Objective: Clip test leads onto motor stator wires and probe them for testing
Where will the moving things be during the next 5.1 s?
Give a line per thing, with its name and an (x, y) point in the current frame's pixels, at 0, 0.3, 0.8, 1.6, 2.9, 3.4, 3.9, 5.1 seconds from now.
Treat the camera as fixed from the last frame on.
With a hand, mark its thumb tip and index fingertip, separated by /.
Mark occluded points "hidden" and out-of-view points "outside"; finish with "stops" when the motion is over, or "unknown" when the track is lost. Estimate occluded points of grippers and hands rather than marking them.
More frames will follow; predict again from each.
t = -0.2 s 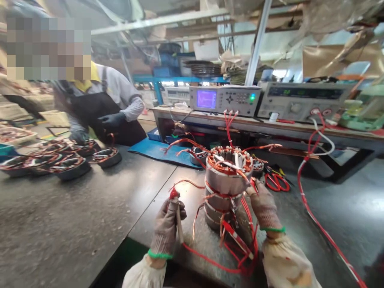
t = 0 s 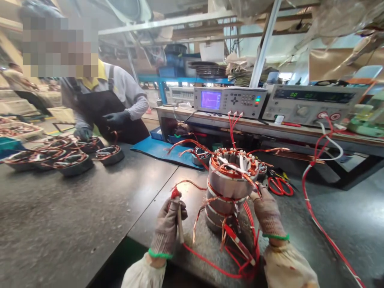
red and white test clip: (178, 210) (179, 211) (172, 220) (181, 231) (178, 221) (179, 221) (197, 258) (155, 243)
red and white test clip: (238, 242) (238, 242) (244, 248) (245, 262) (239, 257) (239, 257) (234, 257) (149, 261)
red and white test clip: (259, 191) (259, 191) (262, 247) hidden hidden (248, 200) (242, 265) (158, 258)
left hand: (180, 199)/(181, 198) (181, 199)/(181, 197) (183, 211)/(181, 210) (190, 232)/(185, 224) (186, 221)/(184, 221) (186, 220)/(184, 217) (206, 248)/(206, 252) (161, 254)/(157, 243)
right hand: (251, 189)/(251, 184) (252, 191)/(249, 185) (243, 237)/(247, 224) (235, 262)/(232, 255) (241, 200)/(241, 202) (237, 197)/(237, 197) (230, 267)/(225, 246) unknown

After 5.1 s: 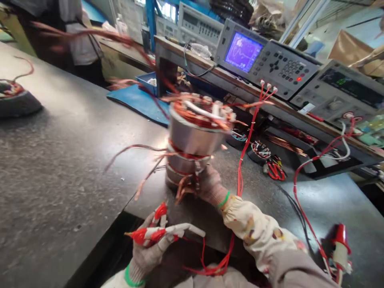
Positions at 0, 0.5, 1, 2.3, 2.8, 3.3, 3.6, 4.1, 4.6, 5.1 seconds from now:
red and white test clip: (159, 217) (153, 212) (192, 187) (186, 165) stops
red and white test clip: (153, 234) (145, 221) (193, 201) (189, 175) stops
red and white test clip: (165, 233) (156, 226) (191, 204) (193, 173) stops
copper-wound motor stator: (259, 152) (259, 152) (256, 151) (246, 205) (253, 183) (253, 183) (253, 183) (253, 183) (253, 183) (247, 180)
large red high-voltage probe: (341, 246) (341, 246) (341, 246) (348, 242) (349, 240) (281, 252) (278, 254) (284, 250) (317, 226) (318, 223)
red and white ground clip: hidden hidden hidden hidden (323, 266) (217, 192) (221, 187) (238, 209) (299, 239) (300, 224)
left hand: (171, 230)/(162, 217) (159, 215)/(163, 205) (189, 192)/(195, 179) (237, 219)/(228, 205) (265, 238)/(256, 219) (218, 198)/(214, 185) (221, 193)/(218, 182) (237, 217)/(237, 200) (252, 222)/(251, 209) (233, 217)/(229, 204)

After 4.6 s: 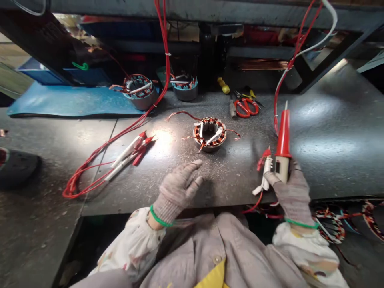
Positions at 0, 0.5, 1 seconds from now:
copper-wound motor stator: (209, 134) (204, 134) (184, 154)
red and white ground clip: (265, 170) (266, 156) hidden
left hand: (201, 179)/(202, 166) (188, 180)/(186, 168) (179, 158)/(174, 148)
right hand: (266, 171)/(277, 159) (198, 151)/(201, 143) (235, 100)/(239, 99)

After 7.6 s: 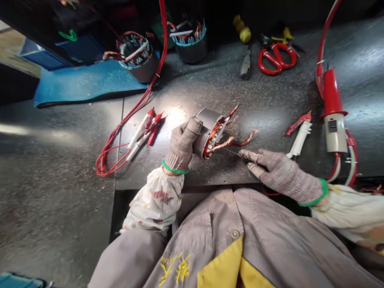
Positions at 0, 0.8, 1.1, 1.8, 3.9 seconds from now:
left hand: (200, 115)/(202, 131) (192, 120)/(197, 133) (188, 120)/(196, 131) (190, 117)/(194, 131) (189, 120)/(198, 129)
right hand: (249, 164)/(239, 153) (244, 167)/(235, 156) (242, 168)/(234, 156) (244, 166)/(234, 155) (246, 169)/(236, 161)

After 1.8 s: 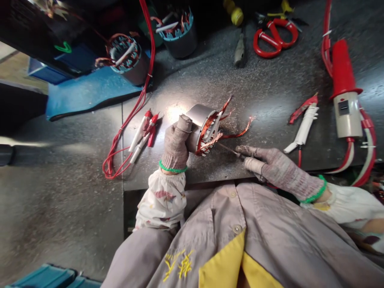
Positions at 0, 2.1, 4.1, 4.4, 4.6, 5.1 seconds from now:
copper-wound motor stator: (203, 130) (202, 131) (229, 182) (224, 182) (219, 178) (211, 149)
black-handled screwdriver: (241, 156) (243, 160) hidden hidden hidden (309, 139)
left hand: (180, 115)/(188, 129) (179, 118)/(193, 126) (223, 213)/(219, 196) (220, 214)/(215, 199) (211, 202)/(214, 193) (204, 147)/(211, 157)
right hand: (242, 160)/(233, 150) (245, 164)/(236, 156) (254, 197)/(250, 196) unknown

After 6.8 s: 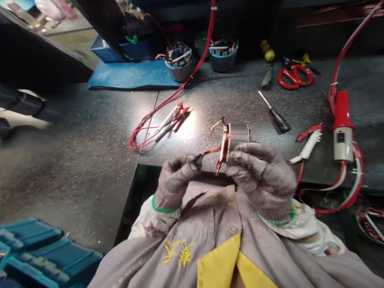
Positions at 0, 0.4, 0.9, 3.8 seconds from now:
copper-wound motor stator: (237, 144) (237, 144) (233, 143) (214, 139)
left hand: (200, 166)/(195, 163) (212, 150)/(210, 143) (237, 148)/(230, 142) (203, 142)/(206, 130)

